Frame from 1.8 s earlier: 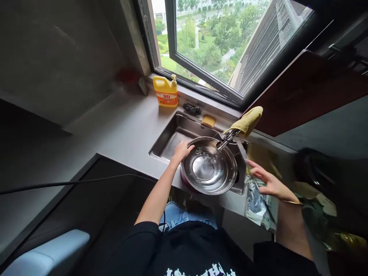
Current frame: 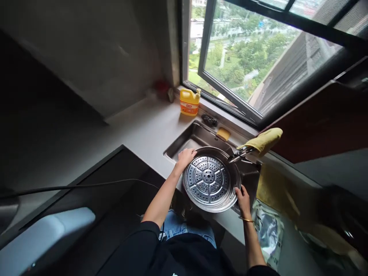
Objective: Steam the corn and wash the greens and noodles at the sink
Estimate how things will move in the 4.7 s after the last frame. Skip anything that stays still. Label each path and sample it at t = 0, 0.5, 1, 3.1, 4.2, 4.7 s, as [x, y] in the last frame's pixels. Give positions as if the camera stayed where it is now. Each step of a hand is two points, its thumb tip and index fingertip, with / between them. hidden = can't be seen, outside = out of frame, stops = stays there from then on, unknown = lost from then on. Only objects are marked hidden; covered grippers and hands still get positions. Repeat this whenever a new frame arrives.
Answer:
red electric pot with steel bowl: [211, 179] [156, 169] [67, 151] [86, 137] [107, 128] [125, 121]
left hand: [196, 152]/[194, 154] [120, 150]/[121, 150] [0, 159]/[6, 154] outside [65, 128]/[78, 138] [105, 130]/[117, 135]

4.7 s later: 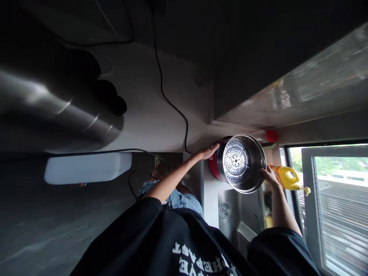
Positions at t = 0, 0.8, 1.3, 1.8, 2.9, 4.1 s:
left hand: [217, 148]/[216, 153] [204, 157]/[207, 153] [205, 157]/[204, 154] [203, 156]/[205, 156] [205, 143]/[206, 151] [204, 162]/[205, 158]

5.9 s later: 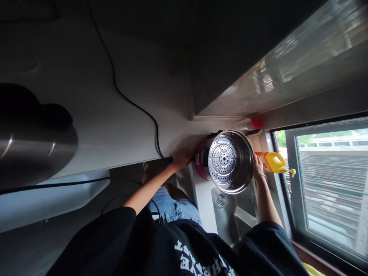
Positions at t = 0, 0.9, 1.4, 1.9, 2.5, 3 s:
red electric pot with steel bowl: [227, 161] [227, 156] [224, 151] [220, 143] hidden hidden
black power cord: [135, 105] [136, 101] [132, 96] [149, 103] hidden hidden
left hand: [192, 161]/[193, 158] [191, 151]/[193, 151] [191, 144]/[193, 143] [188, 153]/[189, 151] [189, 263]/[190, 260] outside
right hand: [256, 155]/[252, 155] [256, 154]/[249, 156] [255, 152]/[247, 156] [246, 177]/[244, 175] outside outside

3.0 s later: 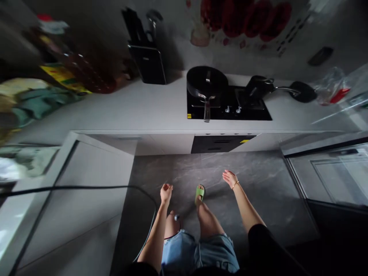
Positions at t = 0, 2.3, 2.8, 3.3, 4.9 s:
upper black dish drawer: [221, 142] [221, 161] [219, 147] [219, 141] [219, 141]
lower black dish drawer: [214, 150] hidden hidden [217, 149] [216, 162]
left hand: [173, 186]/[168, 190] [218, 164]/[214, 164] [217, 150]/[216, 150] [214, 145]/[214, 145] [211, 179]/[210, 171]
right hand: [226, 173]/[225, 172] [228, 154]/[227, 155] [224, 156]/[222, 156] [219, 148]/[219, 149] [225, 156]/[225, 157]

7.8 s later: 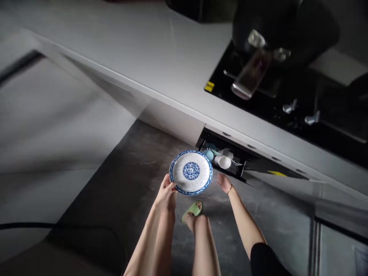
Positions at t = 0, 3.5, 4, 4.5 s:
left hand: [178, 181]/[174, 179] outside outside outside

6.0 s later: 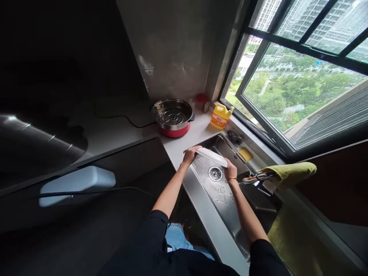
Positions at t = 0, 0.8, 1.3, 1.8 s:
blue and white patterned plate: [212, 156] [198, 132] [183, 123] [171, 115]
left hand: [196, 153]/[202, 150] [184, 126]/[183, 123] unknown
right hand: [224, 168]/[221, 164] [212, 133]/[213, 133] unknown

